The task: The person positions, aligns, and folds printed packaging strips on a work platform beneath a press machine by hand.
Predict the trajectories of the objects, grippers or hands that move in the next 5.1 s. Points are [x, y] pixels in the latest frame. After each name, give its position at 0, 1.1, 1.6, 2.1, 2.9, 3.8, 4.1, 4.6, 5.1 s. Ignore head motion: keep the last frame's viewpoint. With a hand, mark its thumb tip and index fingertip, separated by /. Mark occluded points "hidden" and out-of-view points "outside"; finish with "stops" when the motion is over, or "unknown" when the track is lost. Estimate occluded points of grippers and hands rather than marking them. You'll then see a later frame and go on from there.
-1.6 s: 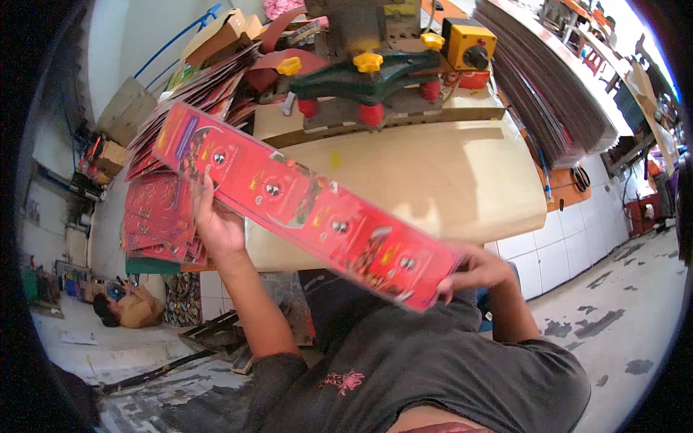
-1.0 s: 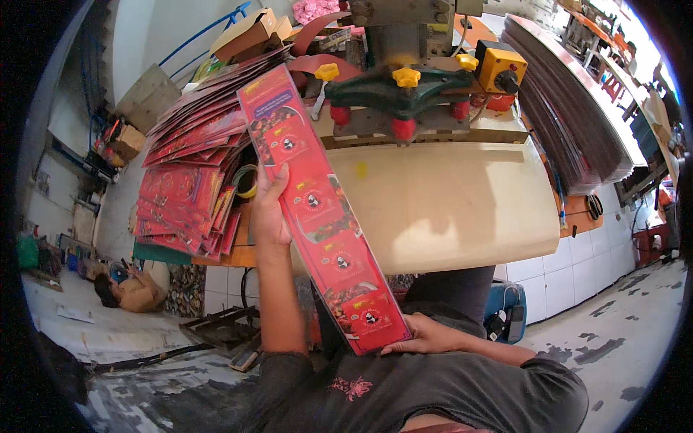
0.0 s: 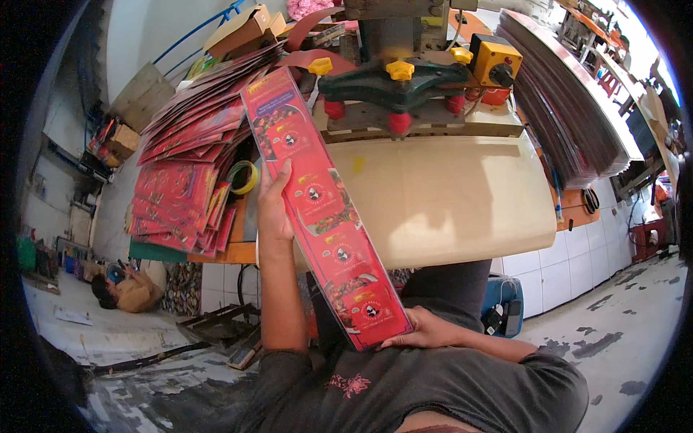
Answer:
red printed packaging strip in clear sleeve: [323, 213] [345, 177] [366, 185] [381, 195] [385, 198] [225, 211] [328, 192] [415, 234] [421, 201]
left hand: [287, 163]/[283, 145] [259, 188]/[264, 171] [305, 208]/[305, 195] [322, 227]/[332, 224] [330, 231]/[340, 229] [192, 234]/[199, 230] [266, 223]/[266, 234] [350, 226]/[342, 229] [257, 194]/[240, 177]
right hand: [386, 346]/[376, 328] [478, 197]/[474, 211] [494, 188]/[492, 205] [505, 186]/[499, 200] [510, 186]/[503, 200] [502, 190]/[493, 205] [504, 188]/[494, 203] [527, 168]/[502, 156] [555, 173]/[539, 163]

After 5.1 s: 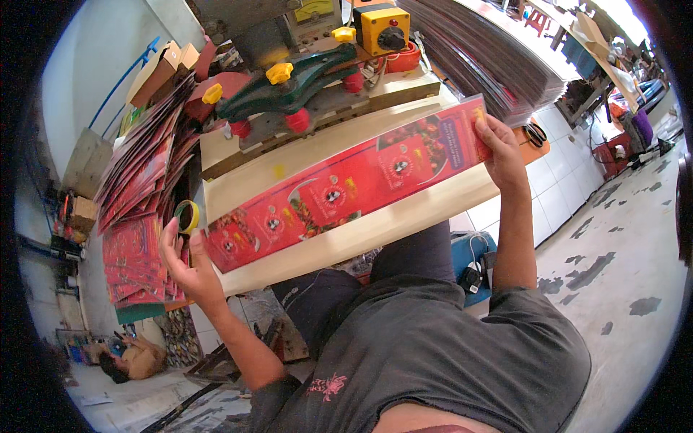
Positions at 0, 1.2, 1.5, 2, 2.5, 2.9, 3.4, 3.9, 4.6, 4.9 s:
red printed packaging strip in clear sleeve: [349, 188] [340, 173] [343, 184] [358, 192] [351, 202] [358, 202] [365, 201] [364, 202] [358, 207] [357, 207]
left hand: [194, 231]/[176, 220] [209, 219]/[202, 212] [207, 221]/[198, 211] [218, 222]/[219, 217] [222, 222]/[225, 217] [214, 224]/[217, 220] [207, 227]/[211, 223] stops
right hand: [481, 119]/[462, 114] [453, 135]/[448, 136] [456, 138]/[452, 126] [481, 145]/[471, 125] [487, 142]/[476, 128] [479, 143]/[470, 133] [473, 142]/[461, 135] [475, 143]/[463, 139] stops

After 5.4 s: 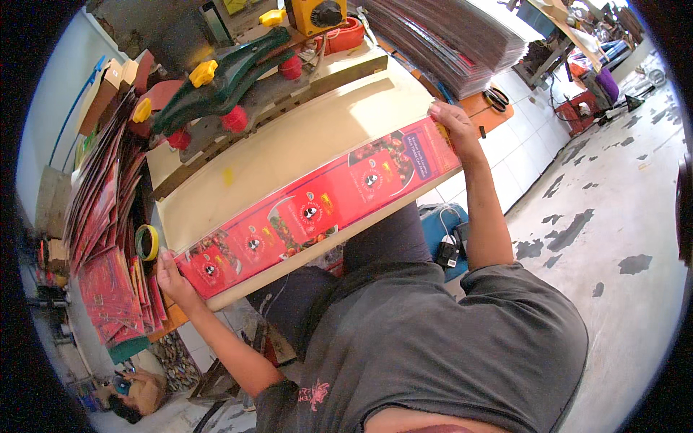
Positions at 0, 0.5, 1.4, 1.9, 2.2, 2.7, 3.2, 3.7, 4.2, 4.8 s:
red printed packaging strip in clear sleeve: [316, 206] [314, 207] [306, 196] [297, 179] [294, 176] [286, 179] [289, 178] [283, 166] [276, 153] [275, 155]
left hand: [164, 253]/[171, 248] [164, 258]/[174, 253] [175, 267]/[165, 244] [169, 261]/[163, 242] [165, 264]/[158, 246] [170, 263]/[157, 244] [180, 249]/[164, 237] [179, 228]/[169, 218] [175, 216]/[170, 208] [178, 214]/[173, 211]
right hand: [436, 107]/[428, 117] [436, 106]/[428, 116] [431, 99]/[416, 106] [428, 100]/[420, 103] [428, 104]/[420, 100] [434, 105]/[427, 99] [442, 101]/[433, 95] [400, 102]/[400, 95] [386, 97]/[384, 89] [391, 92]/[391, 84]

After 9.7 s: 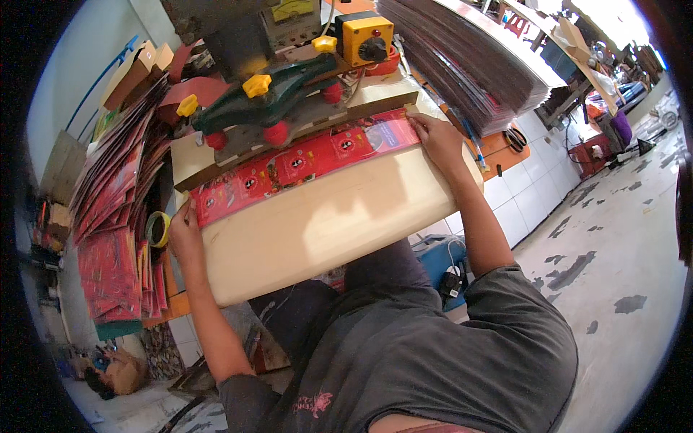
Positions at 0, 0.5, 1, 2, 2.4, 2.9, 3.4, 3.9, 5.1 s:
left hand: [192, 202]/[189, 198] [192, 201]/[189, 197] [192, 201]/[188, 197] [195, 200]/[191, 199] [193, 202]/[191, 199] [194, 202]/[191, 202] [192, 203]/[189, 199] [191, 203]/[189, 199] [220, 247]/[212, 232]
right hand: [413, 121]/[412, 117] [412, 121]/[412, 118] [412, 121]/[411, 117] [415, 119]/[414, 113] [415, 119]/[415, 113] [415, 121]/[415, 114] [413, 122]/[412, 117] [412, 121]/[411, 115] [412, 155]/[410, 142]

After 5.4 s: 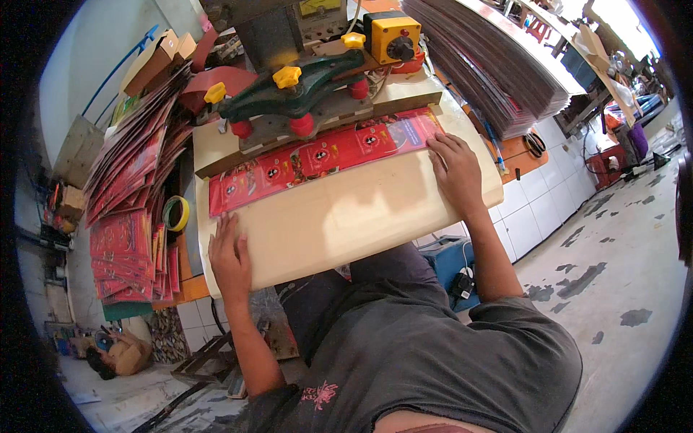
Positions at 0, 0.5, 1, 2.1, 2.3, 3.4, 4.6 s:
left hand: [241, 236]/[234, 216] [242, 236]/[234, 216] [243, 234]/[226, 213] [237, 235]/[222, 218] [241, 234]/[220, 215] [241, 236]/[229, 215] [242, 236]/[233, 215]
right hand: [433, 154]/[432, 142] [437, 154]/[438, 143] [440, 154]/[439, 146] [441, 154]/[441, 143] [448, 154]/[450, 139] [449, 153]/[448, 141] [447, 153]/[446, 145]

